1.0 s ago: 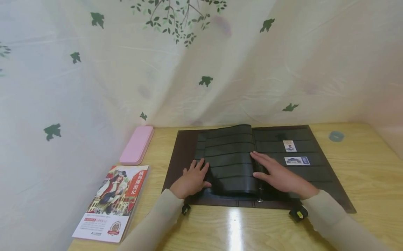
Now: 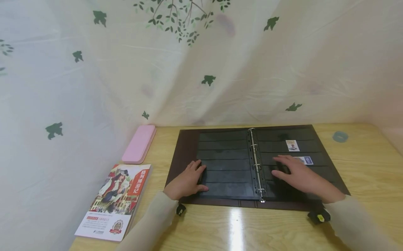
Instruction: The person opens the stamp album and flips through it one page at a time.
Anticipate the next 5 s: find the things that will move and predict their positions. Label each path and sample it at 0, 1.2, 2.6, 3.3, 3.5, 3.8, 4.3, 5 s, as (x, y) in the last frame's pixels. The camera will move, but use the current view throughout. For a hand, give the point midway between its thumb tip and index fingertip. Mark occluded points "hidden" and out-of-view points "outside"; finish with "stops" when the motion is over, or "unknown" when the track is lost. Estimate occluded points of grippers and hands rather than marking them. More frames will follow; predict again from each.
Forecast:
black album page with two white stamps: (295, 160) (295, 160) (295, 162) (291, 158) (290, 155) (285, 151) (268, 145) (253, 143)
right hand: (273, 165) (319, 170) (322, 161) (314, 156) (313, 150) (305, 145) (283, 142) (262, 154)

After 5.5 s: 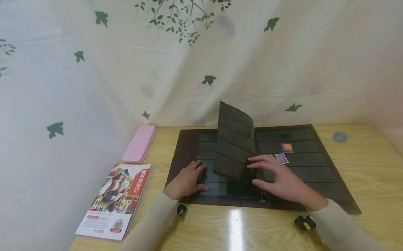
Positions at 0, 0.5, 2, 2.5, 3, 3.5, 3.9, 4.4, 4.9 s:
black album page with two white stamps: (236, 144) (231, 153) (234, 159) (234, 159) (230, 160) (226, 163) stops
left hand: (208, 176) (199, 160) (214, 171) (212, 171) (206, 172) stops
right hand: (251, 174) (248, 180) (261, 165) (258, 163) (252, 164) (249, 166) (263, 160) (304, 165) (320, 167)

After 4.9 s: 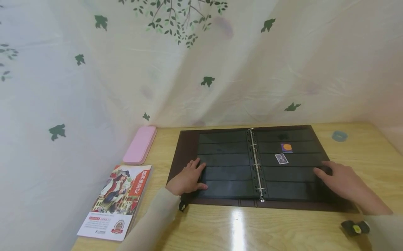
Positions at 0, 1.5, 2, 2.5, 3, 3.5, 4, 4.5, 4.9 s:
black album page with orange stamp: (293, 163) (292, 162) (290, 159) (287, 156) (279, 152) (269, 147) (263, 143) (259, 142) (252, 141)
right hand: (319, 166) (319, 160) (313, 156) (309, 149) (294, 144) (284, 136) (276, 137) (272, 141) (265, 147)

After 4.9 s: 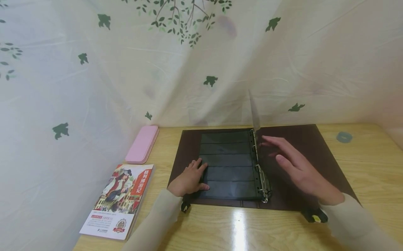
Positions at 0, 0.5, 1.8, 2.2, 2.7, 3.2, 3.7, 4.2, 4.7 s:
black album page with orange stamp: (256, 142) (242, 143) (236, 159) (236, 159) (236, 159) (236, 158) (235, 159) (234, 160) hidden
right hand: (269, 148) (259, 161) (249, 181) (258, 169) (263, 172) (261, 171) stops

